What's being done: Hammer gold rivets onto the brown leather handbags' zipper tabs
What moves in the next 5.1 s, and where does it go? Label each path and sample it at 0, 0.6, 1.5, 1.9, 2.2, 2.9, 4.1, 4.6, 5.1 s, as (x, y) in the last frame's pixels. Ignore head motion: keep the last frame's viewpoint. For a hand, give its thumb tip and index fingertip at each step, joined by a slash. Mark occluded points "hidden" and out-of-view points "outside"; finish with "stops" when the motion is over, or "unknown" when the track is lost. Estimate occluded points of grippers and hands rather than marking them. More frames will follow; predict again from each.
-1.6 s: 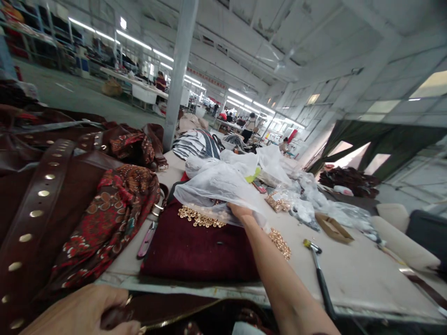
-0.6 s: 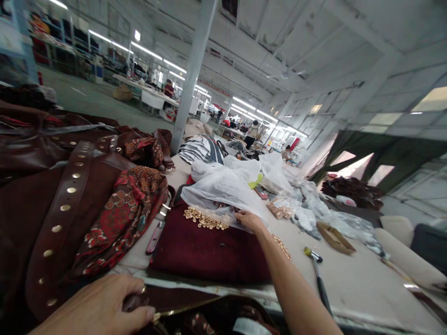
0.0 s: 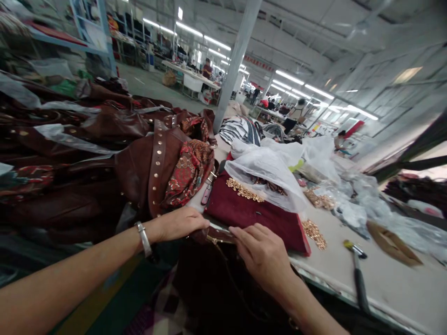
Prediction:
brown leather handbag with gold zipper: (223, 284) (219, 286) (219, 282) (221, 285) (219, 285) (231, 275) (247, 249) (255, 244) (253, 246)
brown leather zipper pull tab: (222, 235) (218, 236) (220, 236) (221, 236) (220, 236) (223, 234) hidden (267, 225) (266, 226)
left hand: (211, 226)/(195, 235) (205, 233)/(194, 238) (211, 225)/(214, 232) (212, 235)/(213, 229) (209, 237)/(212, 230) (213, 233)/(210, 228) (243, 223)/(253, 213) (238, 226)/(253, 218) (236, 226)/(251, 221)
right hand: (237, 237)/(229, 232) (237, 246)/(229, 237) (241, 250)/(229, 239) (244, 254)/(231, 242) (242, 255)/(231, 243) (240, 250)/(238, 239) (253, 216)/(253, 221) (324, 241)/(326, 238) (368, 282)/(363, 275)

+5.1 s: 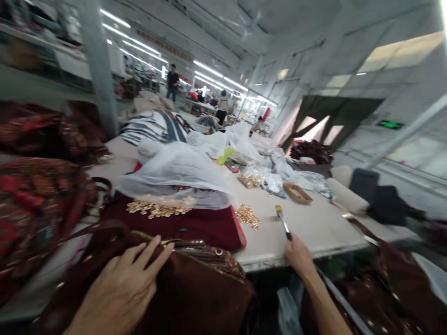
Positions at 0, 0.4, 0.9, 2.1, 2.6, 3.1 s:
hammer with yellow tip and black handle: (286, 230) (222, 251) (242, 235) (283, 237) stops
brown leather handbag with gold zipper: (175, 288) (166, 315) (167, 306) hidden outside hidden
brown leather zipper pull tab: (192, 246) (186, 246) (186, 245) hidden (165, 270) hidden
left hand: (143, 275)/(170, 251) (144, 278)/(171, 249) (152, 278)/(171, 249) unknown
right hand: (289, 243)/(286, 236) (228, 294)/(220, 261) (220, 294)/(214, 262) (254, 227)/(251, 227) (224, 234)/(229, 242) unknown

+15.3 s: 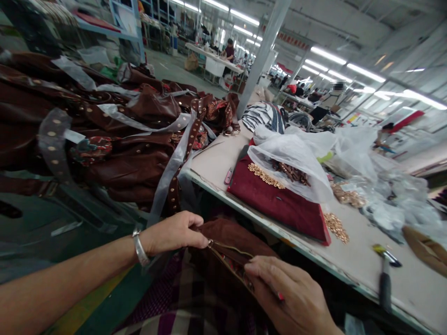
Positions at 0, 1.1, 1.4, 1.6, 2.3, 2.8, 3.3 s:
hammer with yellow tip and black handle: (386, 275) (386, 275) (386, 275) (386, 275) (384, 263) (388, 271) (295, 227)
brown leather handbag with patterned scarf: (234, 265) (236, 249) (255, 232) (264, 226) (272, 222) (269, 229) (265, 230)
left hand: (208, 244)/(197, 242) (213, 229)/(197, 235) (247, 221)/(253, 214) (270, 225)/(281, 215) (260, 210)/(279, 207) (256, 212)/(279, 209) (257, 215)/(278, 210)
right hand: (259, 276)/(247, 274) (240, 260)/(240, 253) (261, 233)/(262, 230) (274, 212)/(272, 209) (364, 263)/(378, 264) (383, 279)/(381, 273) (302, 260)/(304, 232)

